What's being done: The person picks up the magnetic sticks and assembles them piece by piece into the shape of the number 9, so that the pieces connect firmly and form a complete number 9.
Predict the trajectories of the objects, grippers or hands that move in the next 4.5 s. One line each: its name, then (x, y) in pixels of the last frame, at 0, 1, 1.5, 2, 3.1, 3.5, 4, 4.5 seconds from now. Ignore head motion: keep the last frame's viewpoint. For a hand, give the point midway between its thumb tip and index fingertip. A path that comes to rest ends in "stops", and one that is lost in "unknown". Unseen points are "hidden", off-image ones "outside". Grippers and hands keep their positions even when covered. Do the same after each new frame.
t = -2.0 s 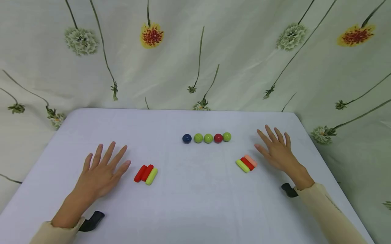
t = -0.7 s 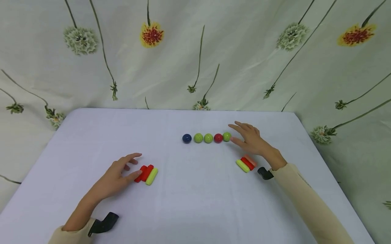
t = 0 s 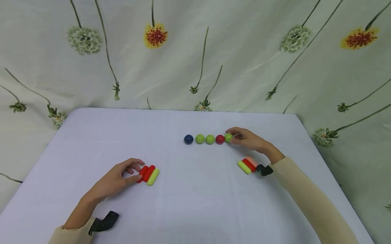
green magnetic ball: (229, 138) (233, 140) (227, 147) (219, 161) stops
red magnetic stick: (142, 174) (141, 171) (140, 170) (141, 168) (162, 162) (184, 162) (203, 161) (205, 164)
left hand: (136, 170) (134, 170) (134, 168) (133, 168) (154, 163) (176, 162) (195, 162) (197, 164)
right hand: (220, 137) (224, 139) (218, 148) (210, 162) stops

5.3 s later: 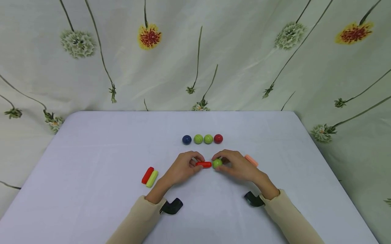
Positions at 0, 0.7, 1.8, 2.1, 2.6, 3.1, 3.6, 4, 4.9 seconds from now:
left hand: (195, 164) (196, 165) (196, 164) (194, 163) (187, 154) (180, 141) (178, 135) (180, 136) (180, 138)

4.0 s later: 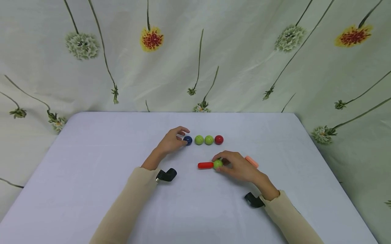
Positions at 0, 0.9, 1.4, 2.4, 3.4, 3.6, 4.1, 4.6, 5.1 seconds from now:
blue magnetic ball: (188, 140) (187, 140) (187, 142) (188, 155) (191, 164) stops
left hand: (181, 137) (181, 139) (181, 141) (184, 155) (187, 163) stops

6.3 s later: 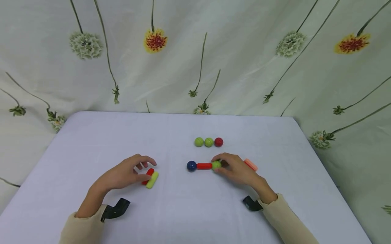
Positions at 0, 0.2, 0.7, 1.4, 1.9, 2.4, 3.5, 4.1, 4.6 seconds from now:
red magnetic stick: (148, 176) (148, 176) (148, 175) (143, 169) (148, 163) (164, 167) (185, 176) (189, 180) (190, 180)
left hand: (146, 171) (144, 173) (142, 175) (140, 170) (145, 164) (161, 168) (180, 173) (183, 171) (184, 170)

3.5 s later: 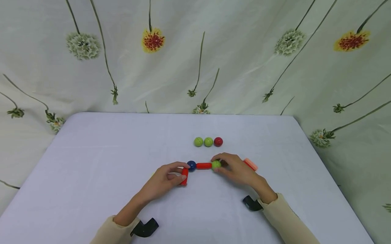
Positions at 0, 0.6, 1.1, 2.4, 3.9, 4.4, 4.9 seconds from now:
red magnetic stick: (184, 176) (188, 180) (189, 180) stops
right hand: (205, 166) (206, 166) (205, 166) (206, 161) (209, 141) (210, 141) (212, 143)

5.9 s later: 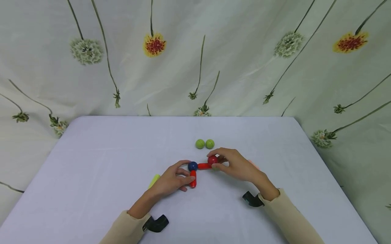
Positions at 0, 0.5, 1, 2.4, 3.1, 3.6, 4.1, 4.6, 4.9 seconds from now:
red magnetic ball: (213, 161) (205, 174) (202, 187) (196, 191) stops
right hand: (203, 161) (195, 174) (191, 187) (188, 191) (193, 185) (214, 175) (227, 167) (240, 161) (242, 163)

